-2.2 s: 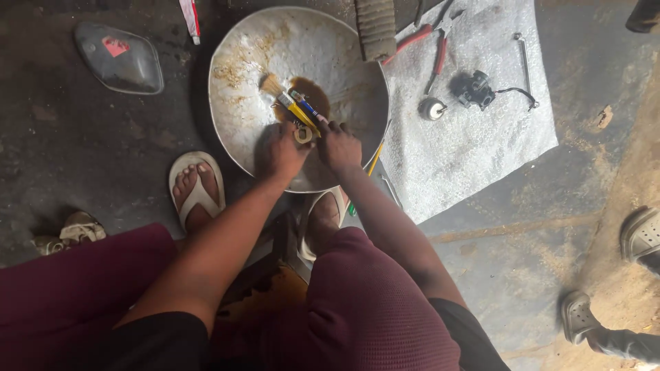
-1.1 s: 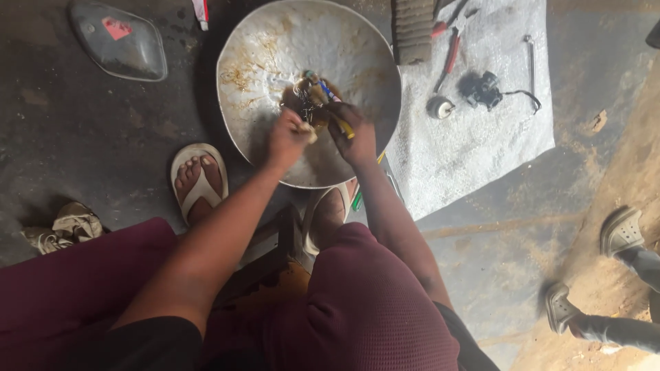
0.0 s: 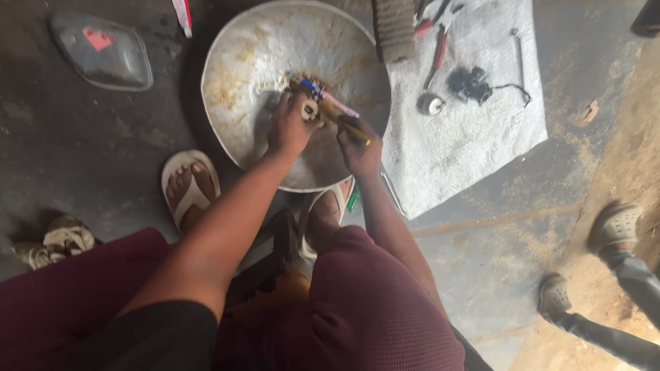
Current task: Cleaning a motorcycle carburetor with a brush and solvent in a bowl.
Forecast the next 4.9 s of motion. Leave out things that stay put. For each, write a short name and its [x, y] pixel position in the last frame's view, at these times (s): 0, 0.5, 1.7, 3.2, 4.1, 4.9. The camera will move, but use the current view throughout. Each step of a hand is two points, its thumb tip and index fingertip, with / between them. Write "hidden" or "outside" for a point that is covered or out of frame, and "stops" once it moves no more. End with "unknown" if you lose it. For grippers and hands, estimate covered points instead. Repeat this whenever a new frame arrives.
yellow-handled paintbrush: [341, 124] [346, 124] [346, 123] [346, 121] [333, 126] [329, 132]
cream ring-shaped carburetor float: [308, 110] [296, 106] [298, 114] [289, 101] [297, 104] [300, 109]
left hand: [320, 124]/[307, 99] [299, 109]/[294, 96] [302, 121]/[295, 110] [286, 105]/[282, 84] [281, 74]/[305, 94] [275, 84]/[311, 93]
right hand: [340, 130]/[345, 114] [344, 129]/[345, 116] [339, 125]/[340, 110] [342, 123]/[345, 107] [329, 139]/[334, 120] [326, 135]/[329, 119]

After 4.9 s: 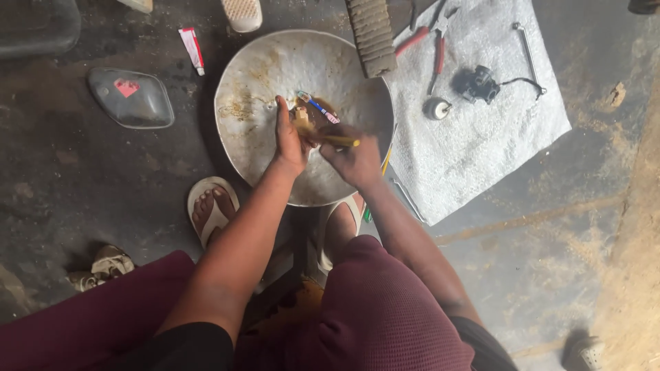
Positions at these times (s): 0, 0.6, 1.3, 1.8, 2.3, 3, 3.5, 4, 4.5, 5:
yellow-handled paintbrush: [328, 137] [357, 130] [342, 130] [332, 126] [326, 119] [338, 125] [331, 132] [336, 134] [344, 137] [339, 143]
cream ring-shaped carburetor float: [301, 118] [286, 105] [281, 123] [294, 114] [301, 110] [304, 119] [309, 112] [301, 122] [293, 118] [304, 121]
left hand: [275, 97]/[311, 102] [274, 90]/[294, 93] [273, 107]/[294, 99] [279, 97]/[298, 89] [290, 97]/[304, 89] [287, 99]/[313, 96] [298, 94]/[320, 90] [288, 99]/[303, 90] [283, 97]/[297, 91] [305, 123]/[311, 113]
right hand: [325, 140]/[326, 125] [344, 142]/[344, 125] [335, 132]/[336, 118] [325, 132]/[327, 118] [322, 128]/[325, 115] [327, 128]/[332, 113] [321, 139]/[324, 122] [335, 136]/[336, 121] [341, 137]/[344, 125] [395, 207]/[411, 199]

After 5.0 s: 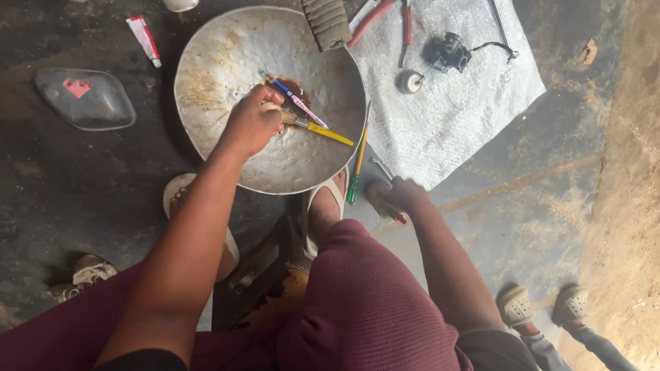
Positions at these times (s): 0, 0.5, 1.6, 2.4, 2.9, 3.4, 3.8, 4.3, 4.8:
cream ring-shaped carburetor float: [271, 111] [283, 112] [301, 116] [300, 120] [284, 111] [408, 126] [419, 112] stops
grimy squeeze bottle with red nozzle: [384, 200] [392, 143] [374, 101] [386, 101] [401, 164] [388, 216] [387, 209] hidden hidden
left hand: [275, 113]/[280, 103] [284, 116]/[283, 95] [299, 124]/[303, 104] [296, 128]/[298, 109] [273, 113]/[275, 97] [406, 125]/[407, 116] [366, 103]/[368, 94] [272, 135]/[271, 128] [282, 132]/[278, 125]
right hand: [379, 191]/[395, 181] [414, 140]/[397, 132] [343, 141]/[443, 85] [351, 136]/[455, 84] [424, 163]/[398, 153] [392, 233]/[413, 209] [382, 227]/[398, 202] [315, 143]/[312, 129] [311, 130]/[314, 117]

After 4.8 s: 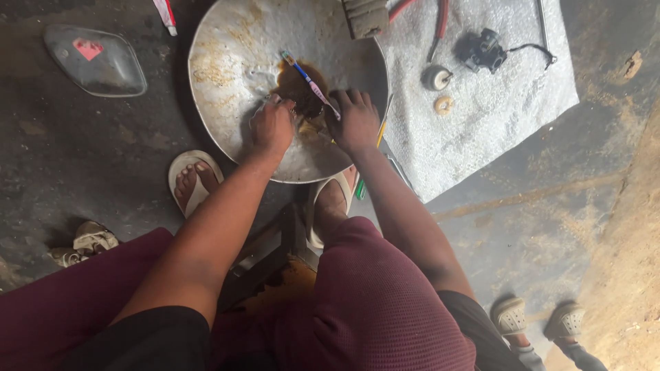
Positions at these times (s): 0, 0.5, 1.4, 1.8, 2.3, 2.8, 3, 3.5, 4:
blue and pink toothbrush: [312, 86] [329, 80] [331, 91] [329, 92] [330, 93] [332, 94] [327, 98] stops
grimy squeeze bottle with red nozzle: hidden hidden hidden hidden hidden hidden hidden [397, 197] [419, 106]
bunch of small metal carburetor parts: [289, 108] [289, 108] [289, 108] [277, 102] [261, 92] [277, 92] [284, 91] [302, 90] [325, 94]
left hand: [295, 112]/[291, 103] [278, 88]/[284, 82] [269, 72]/[269, 75] [271, 95]/[268, 85] [268, 81]/[268, 83] [276, 95]/[276, 96] [282, 99]/[277, 91] [291, 72]/[315, 77] [323, 97]/[336, 77]
right hand: [327, 111]/[331, 98] [344, 108]/[343, 90] [350, 112]/[348, 96] [349, 108]/[346, 94] [349, 108]/[347, 94] [349, 111]/[347, 96] [346, 115]/[344, 101] [391, 194]/[409, 189] [435, 117]/[427, 97]

